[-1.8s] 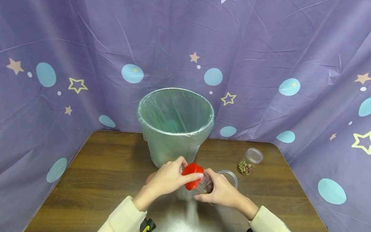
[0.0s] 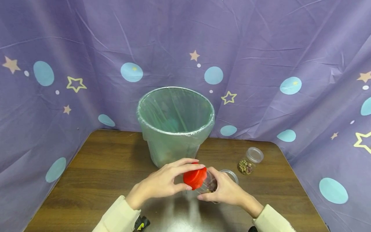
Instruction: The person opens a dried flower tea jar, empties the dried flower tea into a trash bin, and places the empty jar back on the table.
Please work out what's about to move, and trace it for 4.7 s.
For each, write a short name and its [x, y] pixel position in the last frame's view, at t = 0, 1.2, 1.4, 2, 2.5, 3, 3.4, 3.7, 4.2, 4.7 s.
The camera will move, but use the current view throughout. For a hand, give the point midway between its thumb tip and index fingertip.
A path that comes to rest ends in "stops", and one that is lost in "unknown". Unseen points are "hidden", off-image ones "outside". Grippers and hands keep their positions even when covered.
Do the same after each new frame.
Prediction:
red jar lid: [195, 177] [194, 176] [195, 176] [196, 174] [195, 176] [195, 175] [194, 174] [194, 173] [192, 171] [190, 170]
left hand: [194, 178] [194, 173] [194, 170] [193, 170] [194, 175] [195, 171] [194, 169] [193, 168] [192, 166] [190, 164]

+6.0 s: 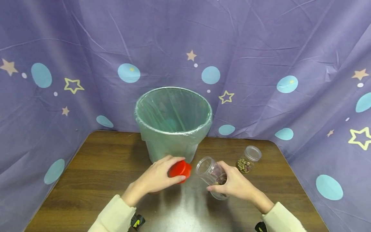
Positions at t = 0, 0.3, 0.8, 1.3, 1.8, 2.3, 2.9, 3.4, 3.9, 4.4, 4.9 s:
red jar lid: [181, 171] [179, 171] [180, 175] [180, 178] [181, 181] [181, 180] [182, 181] [183, 182] stops
left hand: [181, 168] [179, 169] [179, 172] [179, 174] [179, 176] [179, 176] [179, 178] [181, 179] [181, 181] [182, 183] [181, 186]

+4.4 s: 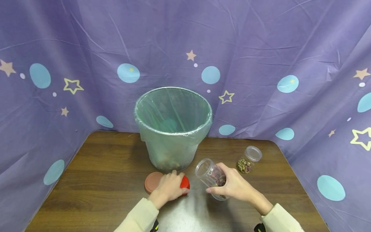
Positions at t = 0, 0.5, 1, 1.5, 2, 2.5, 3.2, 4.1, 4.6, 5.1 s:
tall clear plastic jar: [210, 173] [210, 174] [209, 173] [211, 171] [213, 170] [214, 169] [221, 165] [227, 159] [231, 156] [234, 151]
dried flower tea buds: [220, 180] [220, 181] [219, 181] [221, 178] [222, 177] [224, 176] [231, 172] [237, 166] [240, 163] [243, 158]
left hand: [182, 184] [181, 187] [180, 187] [180, 186] [182, 185] [182, 180] [178, 172] [157, 162] [146, 155] [138, 148]
right hand: [205, 180] [204, 181] [203, 181] [204, 178] [206, 176] [208, 175] [215, 172] [221, 166] [224, 162] [227, 156]

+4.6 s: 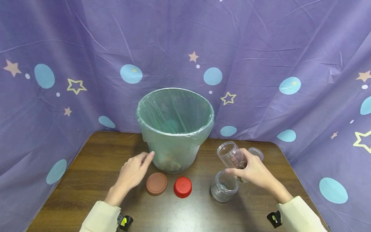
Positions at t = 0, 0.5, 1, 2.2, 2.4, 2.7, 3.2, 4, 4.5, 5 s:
tall clear plastic jar: [232, 157] [236, 152] [239, 149] [241, 133] [240, 131] [240, 127] [237, 126] [238, 120] [238, 114] [235, 106]
dried flower tea buds: [242, 164] [245, 159] [248, 156] [248, 138] [247, 136] [247, 134] [244, 132] [245, 125] [245, 119] [244, 111]
left hand: [148, 155] [140, 148] [135, 137] [129, 113] [130, 109] [134, 105] [137, 108] stops
right hand: [225, 163] [229, 157] [232, 153] [234, 139] [234, 137] [233, 134] [230, 132] [232, 125] [231, 119] [231, 113]

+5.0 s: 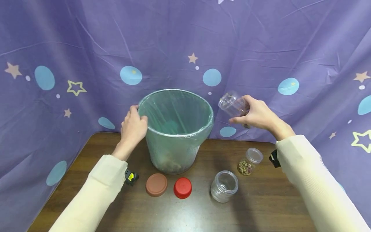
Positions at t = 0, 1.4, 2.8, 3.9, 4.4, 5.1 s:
tall clear plastic jar: [234, 106] [218, 106] [212, 109] [213, 109] [214, 108] [211, 107]
dried flower tea buds: [243, 111] [224, 108] [212, 113] [207, 115] [208, 113] [207, 111]
right hand: [230, 114] [215, 106] [208, 107] [209, 109] [211, 107] [210, 105]

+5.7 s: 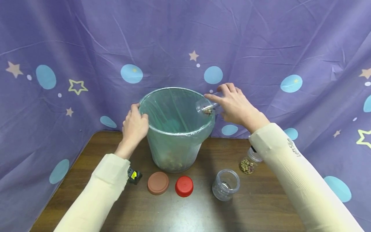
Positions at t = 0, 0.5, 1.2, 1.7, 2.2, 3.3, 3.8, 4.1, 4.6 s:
tall clear plastic jar: [210, 104] [213, 106] [215, 104] [214, 103] [212, 102] [199, 112] [198, 111] [200, 112] [203, 109]
right hand: [211, 103] [214, 104] [215, 106] [216, 99] [214, 97] [190, 103] [189, 103] [191, 105] [201, 100]

